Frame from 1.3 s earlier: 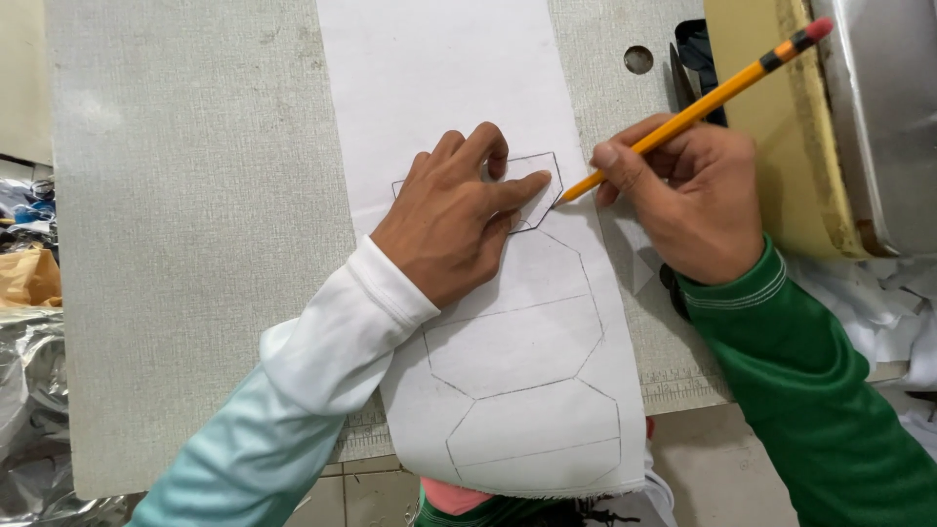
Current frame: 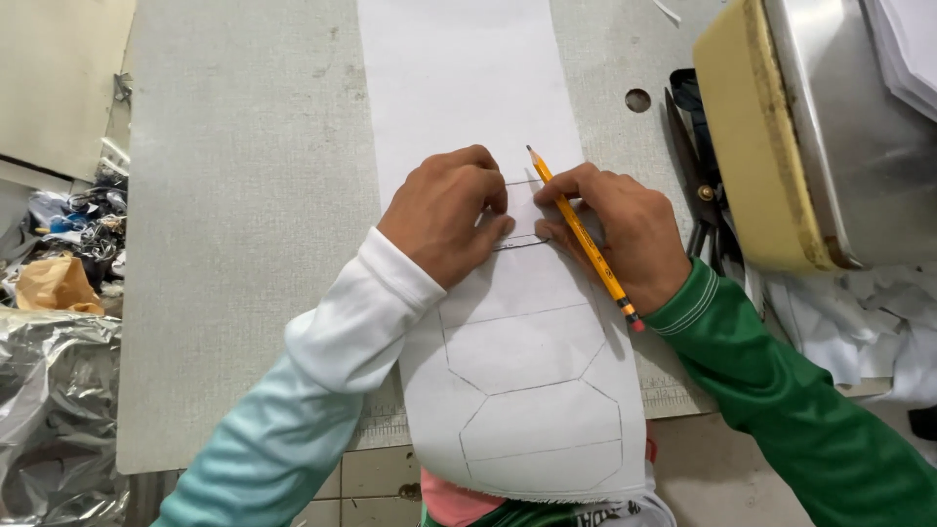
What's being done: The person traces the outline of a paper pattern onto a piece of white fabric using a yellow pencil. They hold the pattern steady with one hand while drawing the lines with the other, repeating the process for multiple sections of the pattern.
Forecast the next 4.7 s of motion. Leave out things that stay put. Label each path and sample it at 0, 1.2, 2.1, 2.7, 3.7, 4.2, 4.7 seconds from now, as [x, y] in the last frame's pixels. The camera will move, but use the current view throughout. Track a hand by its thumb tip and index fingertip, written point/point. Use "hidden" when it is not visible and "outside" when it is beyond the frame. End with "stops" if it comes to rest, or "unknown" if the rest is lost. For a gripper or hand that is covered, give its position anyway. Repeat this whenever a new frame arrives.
yellow pencil with red eraser: [584, 237] [493, 248] [280, 174] [373, 296] [393, 293] stops
left hand: [500, 216]/[501, 213] [457, 226]/[478, 163] [368, 109]/[347, 117] [404, 238]/[403, 220] [415, 231]/[408, 233] [418, 239]/[410, 238] [418, 238]/[410, 238]
right hand: [547, 220]/[548, 193] [504, 233]/[488, 181] [490, 234]/[439, 234] [497, 235]/[439, 231] [504, 225]/[441, 223] [501, 232]/[442, 234] [501, 233]/[442, 234]

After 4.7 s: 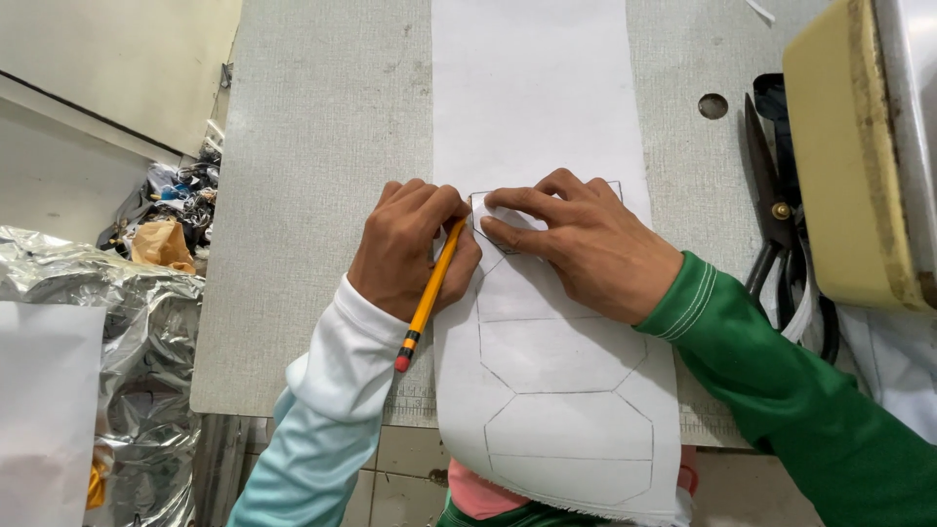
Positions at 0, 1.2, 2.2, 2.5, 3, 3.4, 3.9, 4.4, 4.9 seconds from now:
yellow pencil with red eraser: [436, 284] [424, 319] [420, 310] [418, 291] [397, 298] [402, 285] [386, 276] [375, 268] [377, 264]
left hand: [463, 232]/[455, 230] [449, 265]/[454, 258] [452, 253]/[450, 250] [455, 235]/[445, 236] [468, 282]/[478, 278] [472, 271]/[481, 265] [456, 260]/[459, 258] [450, 255]/[449, 254] [451, 250]/[448, 251]

